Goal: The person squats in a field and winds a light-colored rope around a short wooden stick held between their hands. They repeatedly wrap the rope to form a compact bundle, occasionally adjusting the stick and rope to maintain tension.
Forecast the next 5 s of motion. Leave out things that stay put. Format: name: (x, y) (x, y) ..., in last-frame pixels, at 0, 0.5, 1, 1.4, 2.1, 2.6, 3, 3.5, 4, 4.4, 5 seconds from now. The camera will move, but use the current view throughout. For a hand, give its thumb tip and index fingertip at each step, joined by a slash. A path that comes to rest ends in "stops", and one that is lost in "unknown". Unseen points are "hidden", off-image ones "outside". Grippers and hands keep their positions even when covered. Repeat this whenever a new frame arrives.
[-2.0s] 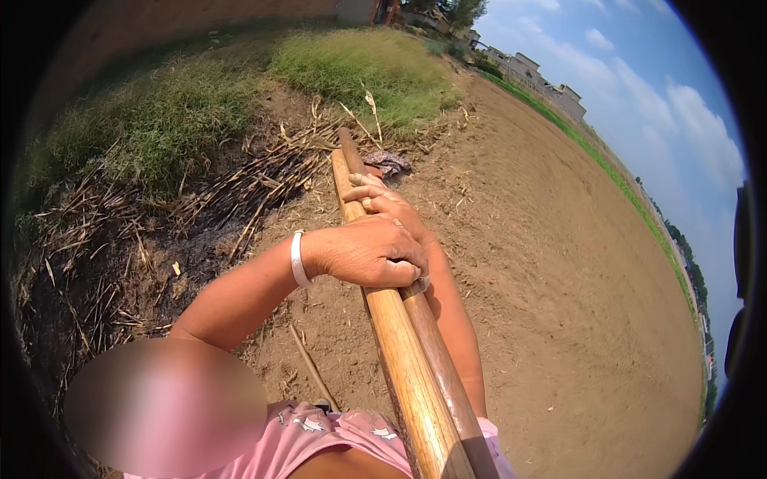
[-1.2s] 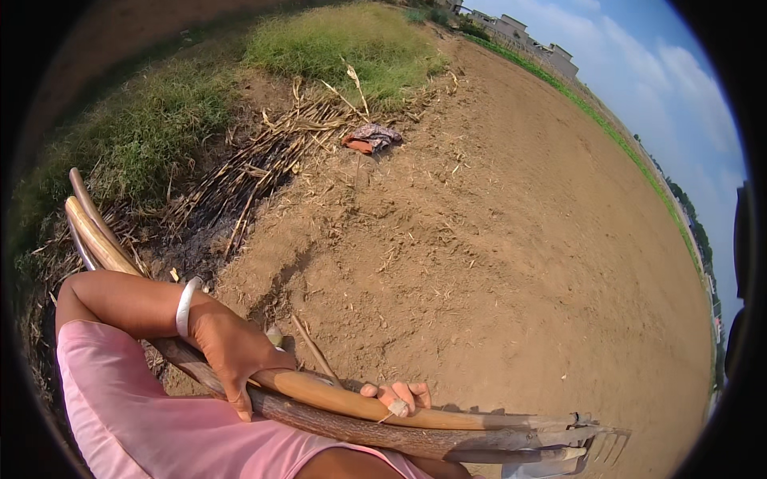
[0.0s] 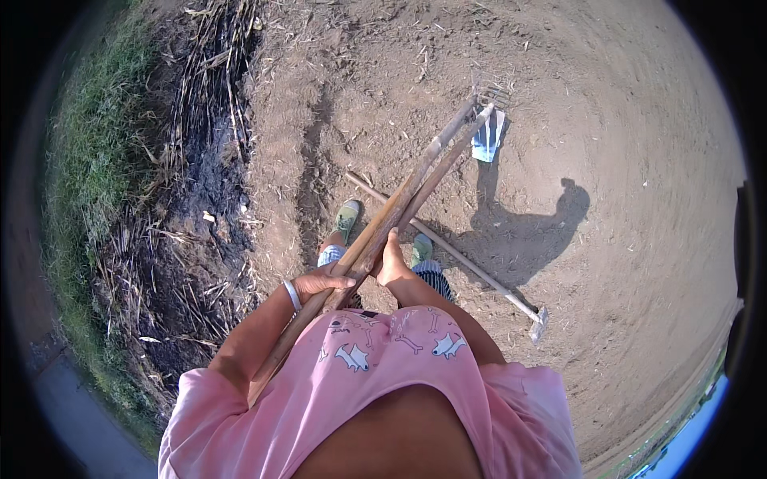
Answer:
bundle of long wooden-handled farm tools: (373, 243) (320, 180) (367, 141) stops
short wooden stick wound with pale green rope: hidden hidden (368, 349) (368, 349) (368, 349) (368, 349) (368, 349) (368, 349) (390, 348) (378, 327) (348, 307)
left hand: (353, 282)/(358, 270) (247, 211)/(238, 206) (286, 279)/(283, 268) (288, 298)/(298, 275) (311, 268)/(316, 266) (308, 263)/(316, 263) (321, 262)/(323, 253) (323, 253)/(326, 243) (345, 280)/(349, 277) (373, 300)/(386, 308) (334, 305)/(358, 308)
right hand: (394, 224)/(362, 231) (334, 236)/(333, 234) (349, 317)/(352, 317) (326, 348)/(338, 343) (333, 340)/(339, 336) (336, 348)/(342, 339) (346, 345)/(348, 340) (353, 341)/(350, 348) (371, 343)/(371, 341) (366, 344)/(374, 339) (361, 342)/(368, 328)

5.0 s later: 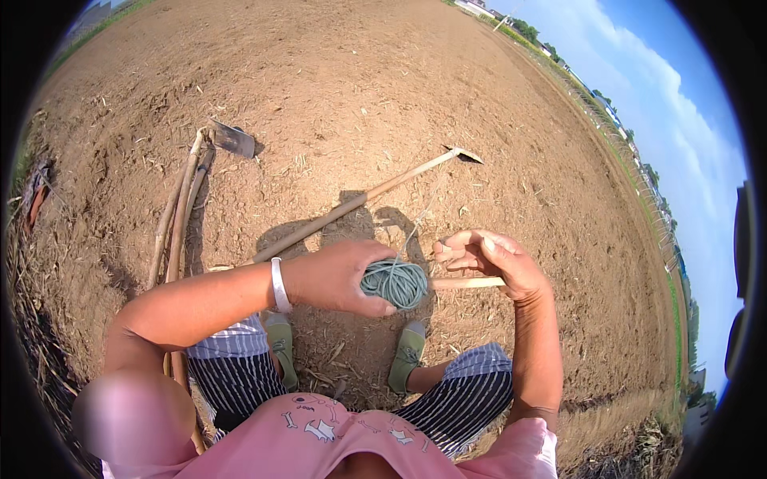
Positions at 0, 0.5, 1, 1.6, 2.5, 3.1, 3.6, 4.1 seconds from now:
short wooden stick wound with pale green rope: (394, 283) (386, 231) (406, 277) (366, 178) (315, 146) (341, 221) (350, 149) (340, 163)
left hand: (385, 316)/(400, 265) (407, 236)/(413, 208) (412, 309)/(417, 264) (367, 188)/(382, 167) (301, 124)/(315, 124) (329, 232)/(335, 215) (352, 166)/(340, 148) (326, 151)/(335, 146)
right hand: (484, 236)/(449, 237) (408, 223)/(416, 187) (403, 218)/(397, 215) (405, 227)/(404, 233) (352, 267)/(362, 269) (438, 231)/(450, 230) (446, 228)/(448, 234) (390, 259)/(397, 259)

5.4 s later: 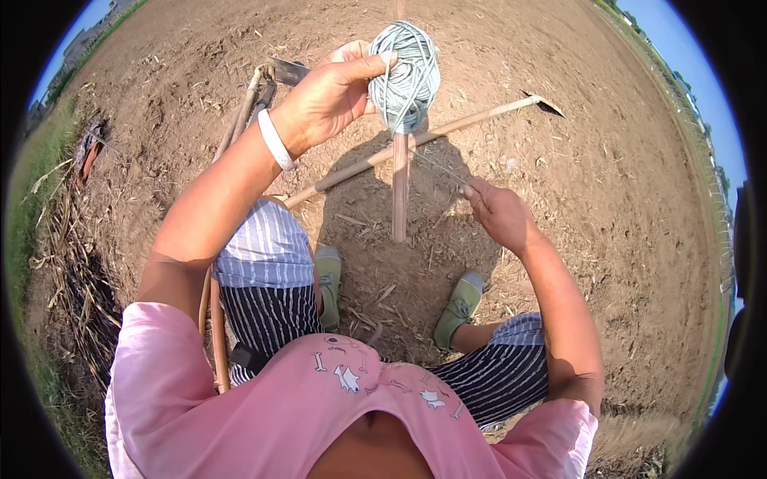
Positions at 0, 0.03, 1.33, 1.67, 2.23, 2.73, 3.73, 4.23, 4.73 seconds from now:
short wooden stick wound with pale green rope: (403, 75) (401, 88) (374, 109) (396, 184) (420, 106) (441, 145) (409, 143) (364, 62) (388, 160)
left hand: (383, 59)/(388, 57) (391, 73)/(392, 68) (349, 85)/(359, 73) (354, 171)/(373, 150) (410, 91)/(400, 90) (413, 100)/(423, 114) (444, 128)/(427, 100) (347, 24)/(365, 32) (408, 167)/(415, 134)
right hand: (466, 195)/(472, 198) (479, 192)/(484, 195) (473, 180)/(474, 178) (507, 160)/(509, 167) (464, 182)/(466, 158) (445, 194)/(446, 166) (485, 207)/(478, 196) (405, 243)/(404, 235) (505, 194)/(520, 199)

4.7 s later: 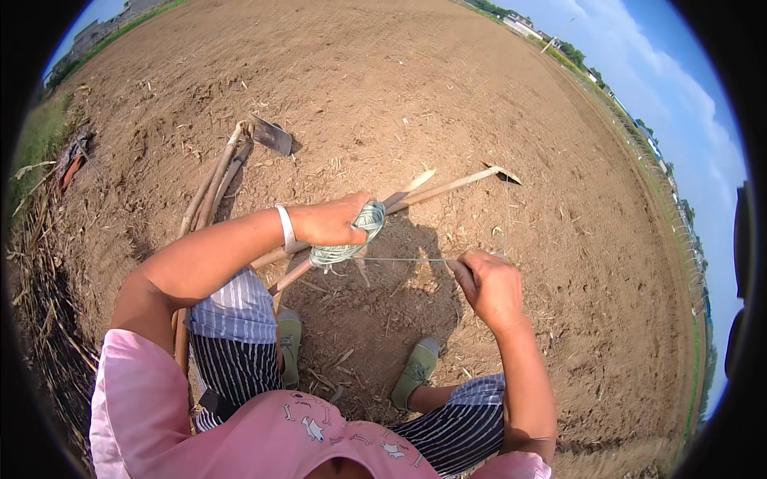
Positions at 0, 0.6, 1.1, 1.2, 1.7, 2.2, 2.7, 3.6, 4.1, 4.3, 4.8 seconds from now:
short wooden stick wound with pale green rope: (349, 234) (382, 213) (347, 178) (356, 204) (413, 259) (359, 152) (383, 269) (367, 220) (389, 191) (356, 139) (363, 236)
left hand: (366, 241)/(375, 210) (398, 220)/(406, 182) (356, 150)/(368, 139) (372, 203)/(374, 162) (407, 284)/(450, 241) (350, 119)/(367, 119) (351, 271)/(396, 261) (379, 229)/(400, 187) (400, 206)/(409, 152) (346, 113)/(351, 96) (350, 242)/(383, 222)
right hand: (453, 265)/(467, 269) (477, 255)/(479, 264) (428, 272)/(432, 270) (455, 267)/(460, 269) (485, 256)/(491, 268) (396, 279)/(398, 276) (482, 259)/(494, 266) (449, 264)/(454, 259) (473, 257)/(477, 268) (410, 275)/(408, 273) (461, 266)/(470, 266)

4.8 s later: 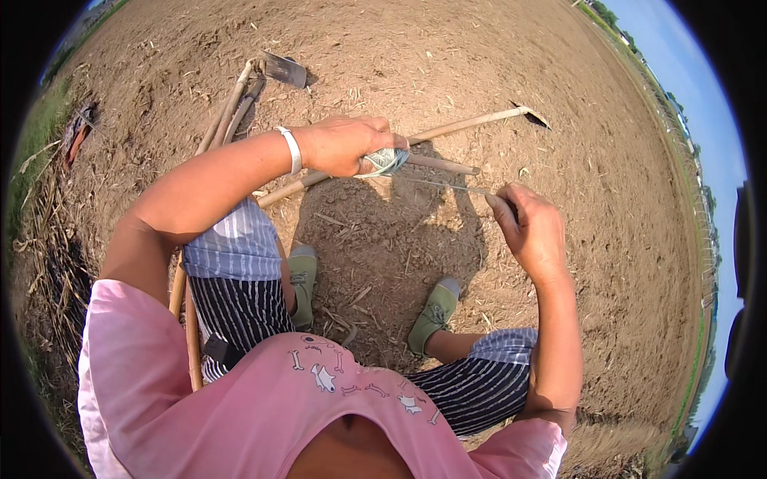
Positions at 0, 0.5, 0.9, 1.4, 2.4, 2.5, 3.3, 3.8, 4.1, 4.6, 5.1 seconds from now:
short wooden stick wound with pale green rope: (383, 158) (387, 64) (373, 104) (441, 167) (433, 189) (441, 175) (461, 150) (481, 182) (473, 182) (346, 39) (392, 122)
left hand: (368, 166)/(406, 144) (400, 56)/(386, 13) (383, 83)/(392, 59) (427, 191)/(478, 142) (393, 197)/(441, 170) (438, 189)/(478, 136) (471, 132)/(465, 106) (483, 201)/(502, 160) (479, 218)/(488, 158) (374, 33)/(364, 24) (417, 121)/(421, 87)
right hand: (494, 197)/(504, 199) (473, 187)/(467, 190) (482, 200)/(488, 202) (519, 186)/(521, 202) (516, 182)/(515, 189) (523, 182)/(517, 185) (489, 160)/(487, 150) (492, 189)/(484, 177) (478, 190)/(472, 185) (456, 187)/(452, 206) (485, 183)/(492, 188)

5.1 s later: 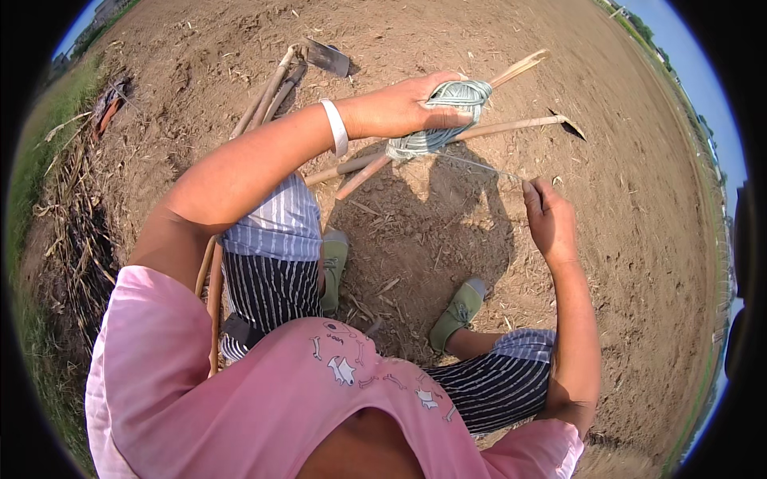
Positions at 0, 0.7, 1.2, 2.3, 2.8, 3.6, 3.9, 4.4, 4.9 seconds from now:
short wooden stick wound with pale green rope: (441, 117) (451, 60) (431, 104) (422, 72) (484, 180) (428, 101) (434, 196) (400, 26) (425, 125)
left hand: (468, 119)/(471, 86) (466, 52)/(455, 20) (441, 124)/(449, 75) (434, 49)/(442, 30) (460, 215)/(525, 156) (451, 96)/(460, 63) (409, 206)/(467, 185) outside (430, 141)/(454, 99)
right hand: (523, 186)/(529, 192) (497, 170)/(485, 181) (524, 194)/(531, 198) (516, 187)/(520, 191) (549, 185)/(548, 199) (529, 189)/(530, 193) (540, 186)/(549, 196) (455, 200)/(448, 195) (540, 194)/(546, 197)

